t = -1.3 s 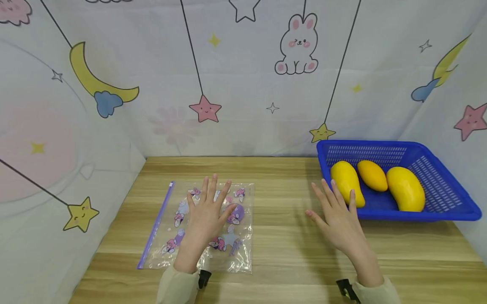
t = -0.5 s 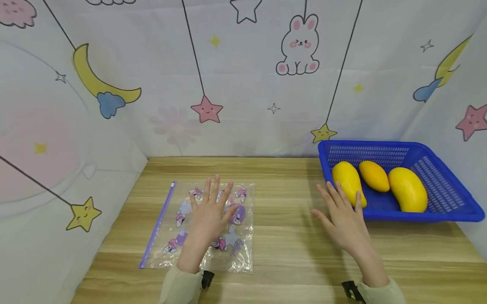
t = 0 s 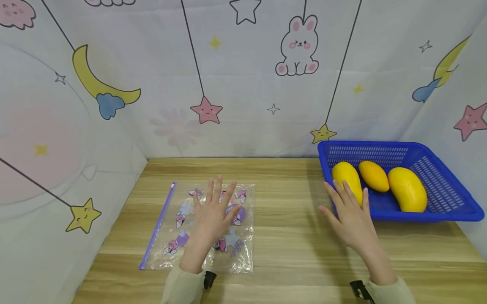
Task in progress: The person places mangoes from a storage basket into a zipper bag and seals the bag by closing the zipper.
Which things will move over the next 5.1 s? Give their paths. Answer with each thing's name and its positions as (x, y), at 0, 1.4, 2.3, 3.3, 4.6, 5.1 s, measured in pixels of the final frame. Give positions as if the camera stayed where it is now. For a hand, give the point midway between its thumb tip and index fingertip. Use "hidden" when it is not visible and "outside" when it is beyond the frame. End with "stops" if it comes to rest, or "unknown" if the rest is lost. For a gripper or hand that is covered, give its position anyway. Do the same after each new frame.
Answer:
left hand: (234, 193) (254, 195) (272, 198) unknown
right hand: (316, 194) (339, 193) (356, 194) (372, 193) (398, 191) (404, 191)

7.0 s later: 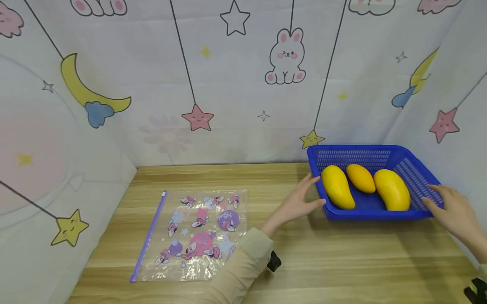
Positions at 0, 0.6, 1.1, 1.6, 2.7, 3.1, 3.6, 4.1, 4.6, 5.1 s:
left hand: (317, 187) (324, 191) (329, 198) (330, 199) (328, 202) (327, 203) (325, 204) (324, 205) unknown
right hand: (419, 189) (428, 190) (436, 192) (442, 193) (442, 194) (442, 194) (440, 194) (437, 194) stops

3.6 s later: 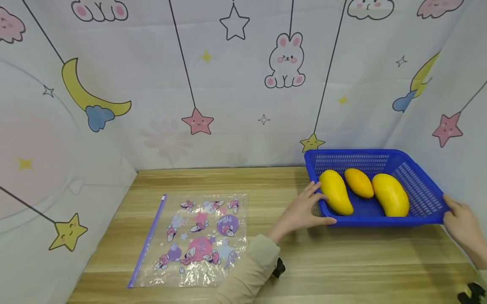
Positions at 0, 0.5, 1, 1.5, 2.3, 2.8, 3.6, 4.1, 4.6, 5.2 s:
blue plastic basket: (375, 187) (374, 186) (372, 187) (371, 188) (369, 189) (367, 189) (365, 189) stops
right hand: (442, 199) (439, 199) (438, 200) (436, 201) (434, 201) (433, 201) (431, 202) (431, 202) stops

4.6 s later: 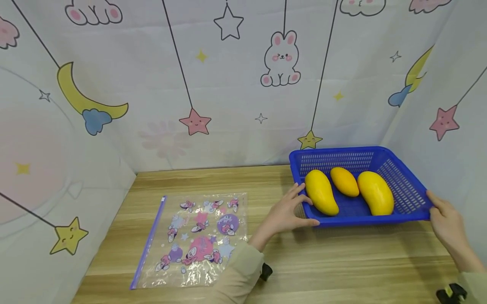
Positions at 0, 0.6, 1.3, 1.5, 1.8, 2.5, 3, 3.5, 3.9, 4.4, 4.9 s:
blue plastic basket: (360, 186) (359, 186) (356, 187) (356, 187) (355, 187) (353, 188) (351, 188) (350, 189) (348, 189) stops
right hand: (424, 195) (422, 196) (420, 197) (420, 197) (419, 197) (416, 197) (414, 197) (412, 198) (411, 198) stops

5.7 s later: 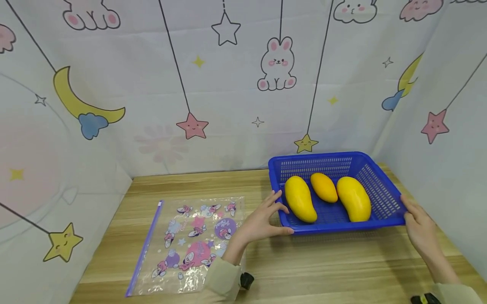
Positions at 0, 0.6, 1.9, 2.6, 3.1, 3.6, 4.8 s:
blue plastic basket: (338, 192) (335, 192) (330, 192) stops
left hand: (285, 221) (283, 222) (276, 223) (273, 222) (271, 223) (272, 222) (255, 221)
right hand: (398, 201) (396, 201) (389, 201) (386, 201) stops

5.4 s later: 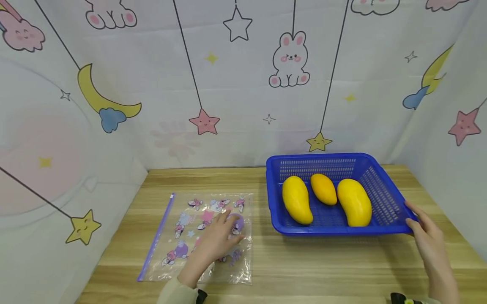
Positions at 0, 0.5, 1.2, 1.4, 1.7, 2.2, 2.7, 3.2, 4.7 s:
left hand: (238, 225) (224, 225) (220, 223) (219, 224) stops

